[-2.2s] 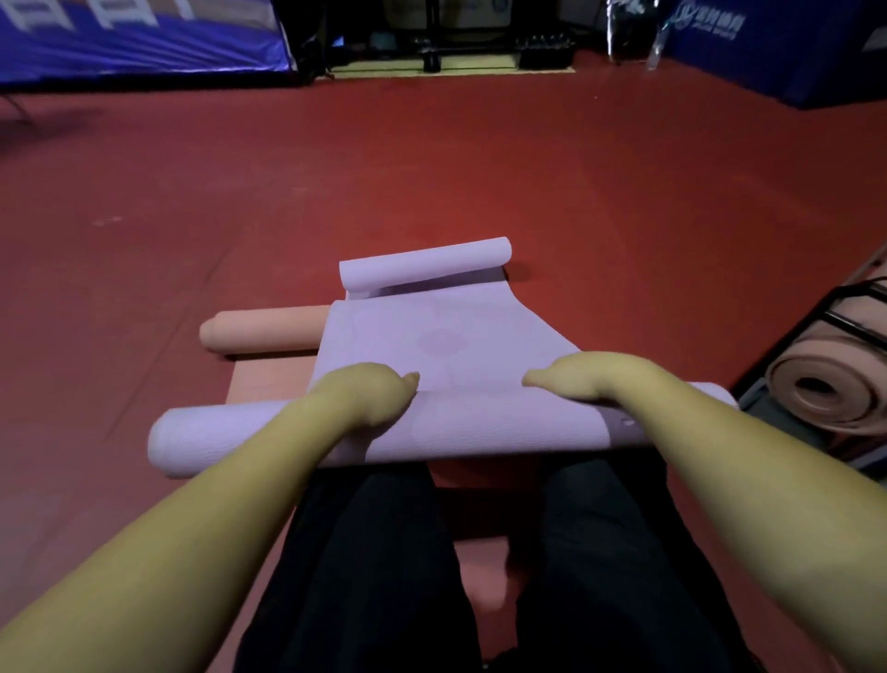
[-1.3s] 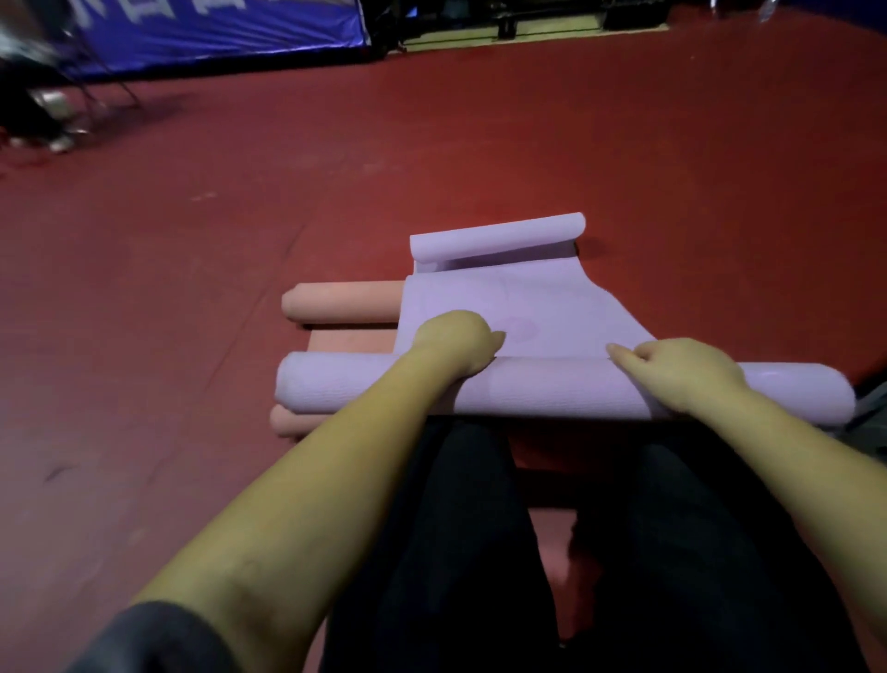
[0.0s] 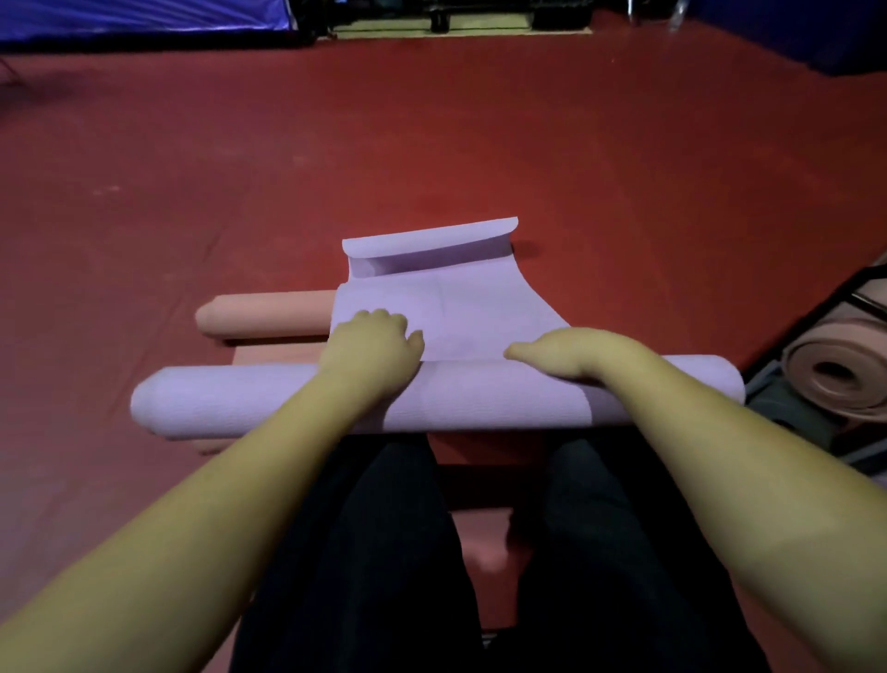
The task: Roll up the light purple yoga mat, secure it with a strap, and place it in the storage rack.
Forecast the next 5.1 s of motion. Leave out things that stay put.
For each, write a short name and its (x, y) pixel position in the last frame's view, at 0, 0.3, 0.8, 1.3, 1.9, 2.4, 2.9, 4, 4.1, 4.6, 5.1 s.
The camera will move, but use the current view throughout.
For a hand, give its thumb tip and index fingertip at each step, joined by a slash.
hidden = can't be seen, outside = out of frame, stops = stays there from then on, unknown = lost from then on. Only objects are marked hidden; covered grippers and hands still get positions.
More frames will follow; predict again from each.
light purple yoga mat: (446, 382) (450, 370) (451, 362) (452, 355) (448, 379) (453, 371) (453, 362) (450, 386) (452, 382) (457, 370) (446, 362)
left hand: (413, 329)/(391, 341) (448, 369)/(403, 385) (455, 327)/(417, 355) (463, 396)/(426, 348) (460, 406)/(432, 374) (447, 427)/(431, 343) (456, 399)/(434, 353) (447, 433)/(441, 374) (449, 426)/(445, 375) (453, 387)/(455, 349) (429, 428)/(423, 336)
right hand: (510, 345)/(531, 353) (504, 345)/(519, 351) (534, 338)/(551, 357) (532, 331)/(550, 351) (525, 338)/(546, 346) (512, 343)/(524, 355) (528, 344)/(545, 348) (513, 341)/(539, 347) (517, 327)/(537, 349) (520, 343)/(548, 346) (508, 318)/(535, 343)

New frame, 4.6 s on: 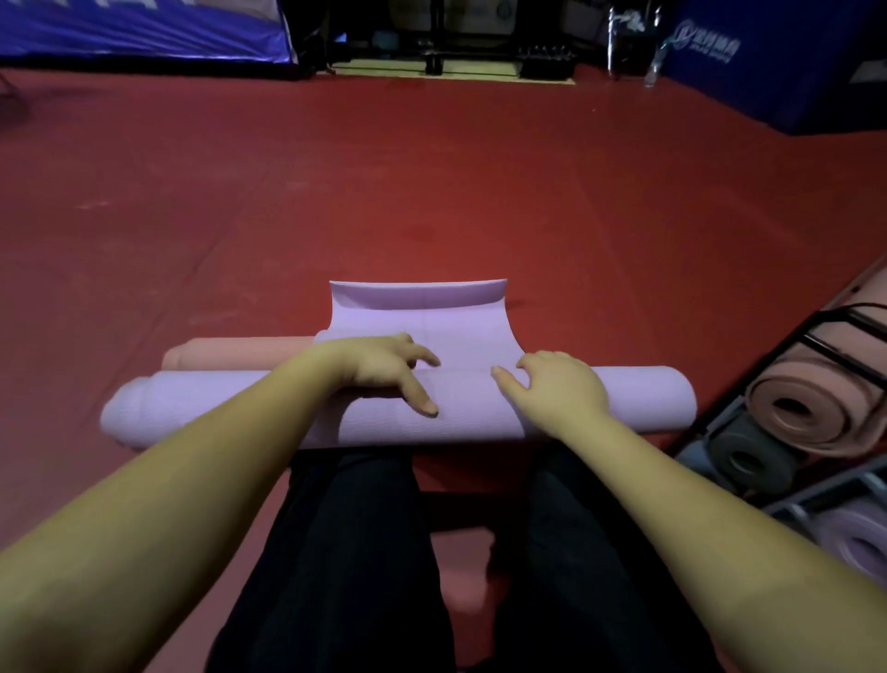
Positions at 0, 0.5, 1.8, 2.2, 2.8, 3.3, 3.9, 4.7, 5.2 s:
light purple yoga mat: (437, 395) (427, 387) (432, 389) (427, 385) (424, 413) (426, 403) (427, 390) stops
left hand: (432, 411)/(436, 375) (408, 452)/(405, 361) (428, 396)/(421, 367) (411, 435)/(414, 350) (420, 450)/(413, 394) (416, 413)/(418, 388) (412, 449)/(401, 357) (419, 419)/(418, 379) (435, 376)/(425, 354)
right hand: (498, 370)/(525, 374) (487, 346)/(513, 371) (502, 356)/(519, 369) (495, 341)/(515, 365) (490, 355)/(505, 369) (495, 361)/(515, 372) (488, 344)/(506, 354) (505, 350)/(524, 372) (502, 344)/(521, 361)

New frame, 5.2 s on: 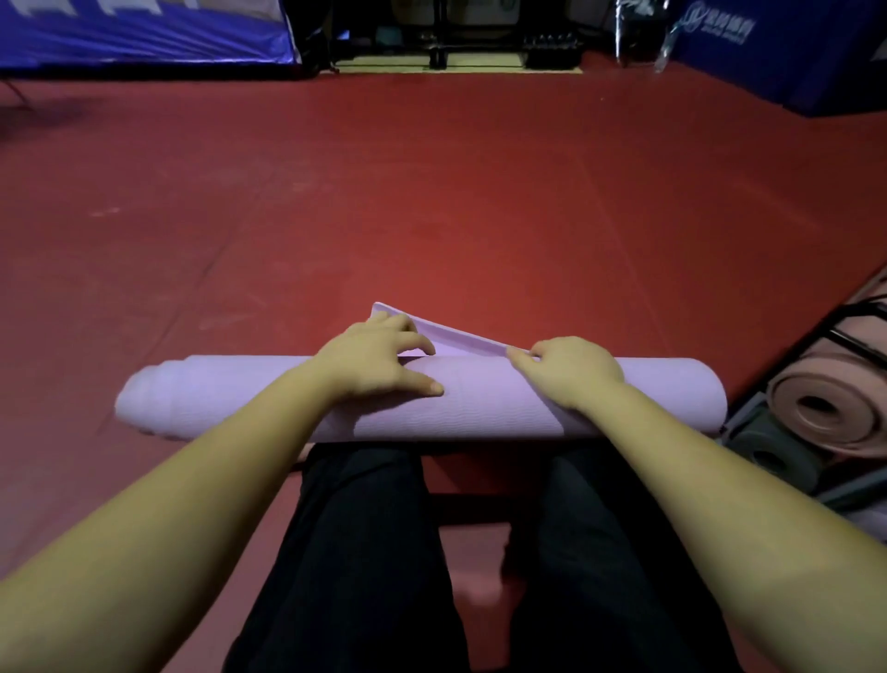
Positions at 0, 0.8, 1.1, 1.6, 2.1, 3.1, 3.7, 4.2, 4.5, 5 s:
light purple yoga mat: (437, 402) (448, 417) (450, 406) (459, 396) (449, 391) (464, 404) (451, 391) (463, 409) (469, 423) (469, 404)
left hand: (443, 384)/(433, 360) (432, 462)/(433, 377) (432, 435)/(440, 383) (446, 394)/(441, 353) (433, 435)/(434, 347) (445, 412)/(449, 388) (428, 458)/(424, 356) (442, 462)/(443, 353) (451, 470)/(441, 390) (450, 407)/(456, 382)
right hand: (512, 348)/(531, 364) (518, 363)/(527, 379) (522, 343)/(549, 369) (510, 351)/(543, 371) (511, 340)/(543, 361) (514, 365)/(549, 368) (502, 340)/(536, 362) (515, 343)/(540, 356) (518, 351)/(541, 364) (514, 360)/(544, 365)

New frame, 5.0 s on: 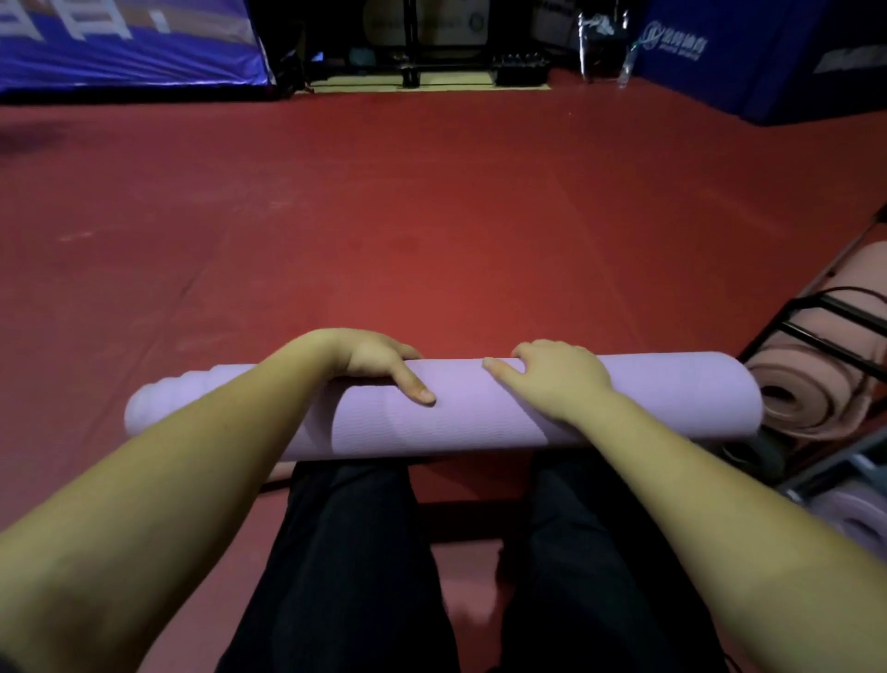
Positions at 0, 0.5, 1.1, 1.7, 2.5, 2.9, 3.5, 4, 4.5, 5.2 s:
light purple yoga mat: (446, 408) (433, 396) (448, 427) (450, 403) (442, 394) (439, 404) (445, 409) (444, 397) (454, 392) (462, 412)
left hand: (427, 411)/(433, 387) (402, 457)/(401, 355) (415, 479)/(417, 375) (415, 412)/(422, 379) (419, 461)/(401, 364) (417, 455)/(415, 345) (412, 444)/(420, 375) (422, 404)/(420, 352) (394, 481)/(396, 382) (419, 464)/(423, 367)
right hand: (488, 363)/(518, 367) (465, 343)/(502, 367) (475, 367)/(494, 380) (479, 354)/(511, 361) (468, 337)/(499, 359) (473, 344)/(495, 356) (482, 338)/(511, 362) (471, 349)/(499, 353) (459, 332)/(490, 353) (468, 344)/(486, 365)

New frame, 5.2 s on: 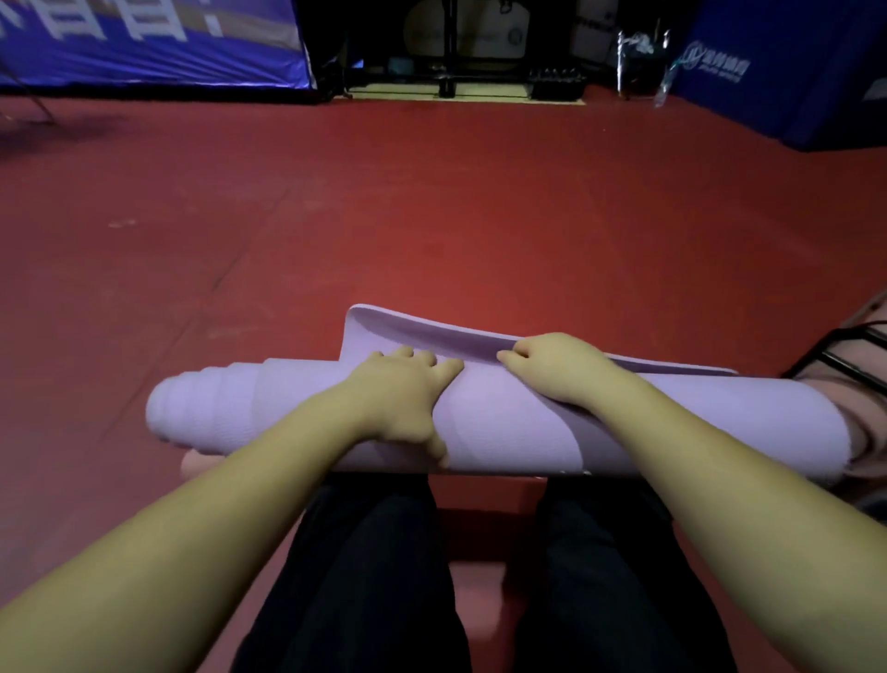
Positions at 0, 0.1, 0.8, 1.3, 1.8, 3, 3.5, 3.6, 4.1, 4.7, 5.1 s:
light purple yoga mat: (492, 416) (493, 411) (489, 396) (490, 421) (497, 407) (461, 398) (574, 217) (586, 168) (538, 250) (508, 375) (532, 349)
left hand: (448, 463)/(456, 369) (451, 456)/(457, 374) (436, 472)/(448, 374) (458, 467)/(470, 362) (484, 424)/(463, 360) (514, 341)/(482, 356) (491, 188)/(484, 210) (485, 181)/(490, 206) (460, 279)/(491, 302) (460, 295)/(482, 302) (492, 237)/(503, 256)
right hand: (502, 350)/(517, 372) (501, 352)/(519, 375) (487, 338)/(511, 355) (506, 342)/(522, 366) (531, 344)/(539, 367) (570, 452)/(537, 448) (638, 227)/(597, 204) (653, 176)/(610, 160) (582, 284)/(544, 294) (568, 281)/(544, 291) (618, 224)/(570, 238)

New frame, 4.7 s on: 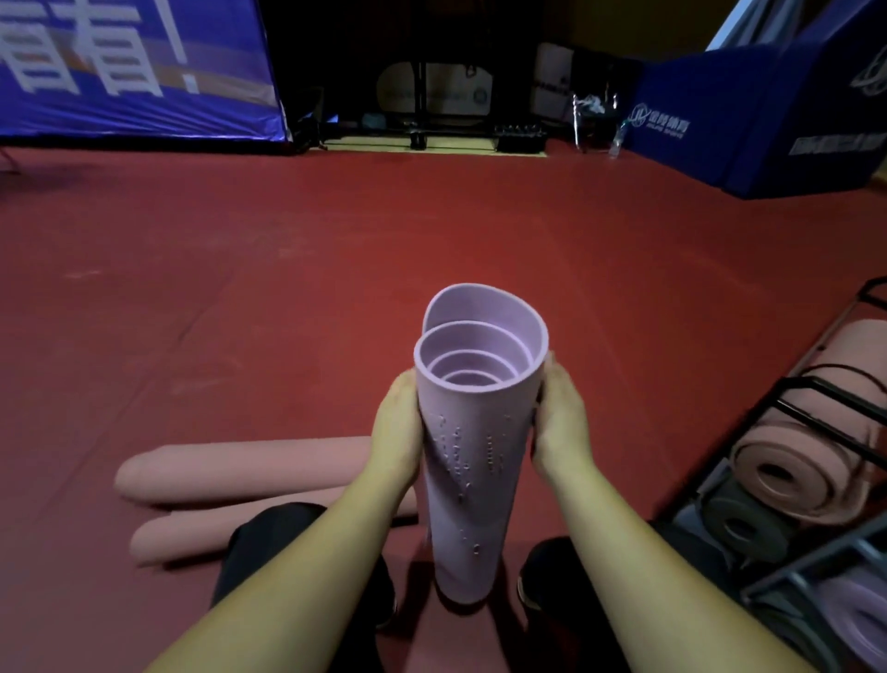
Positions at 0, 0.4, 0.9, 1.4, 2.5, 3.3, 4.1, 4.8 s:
light purple yoga mat: (475, 444) (496, 424) (495, 450) (492, 480) (488, 476) (510, 453) (578, 454) (591, 549)
left hand: (425, 365)/(447, 370) (450, 318)/(466, 327) (453, 360)/(458, 351) (460, 403)/(464, 384) (476, 401)/(472, 395) (514, 365)/(516, 368) (653, 509)/(634, 411) (666, 626)/(668, 559)
right hand: (530, 349)/(508, 356) (571, 303)/(527, 312) (553, 347)/(519, 351) (537, 390)/(521, 386) (519, 411)/(510, 405) (550, 403)/(555, 386) (690, 461)/(677, 447) outside

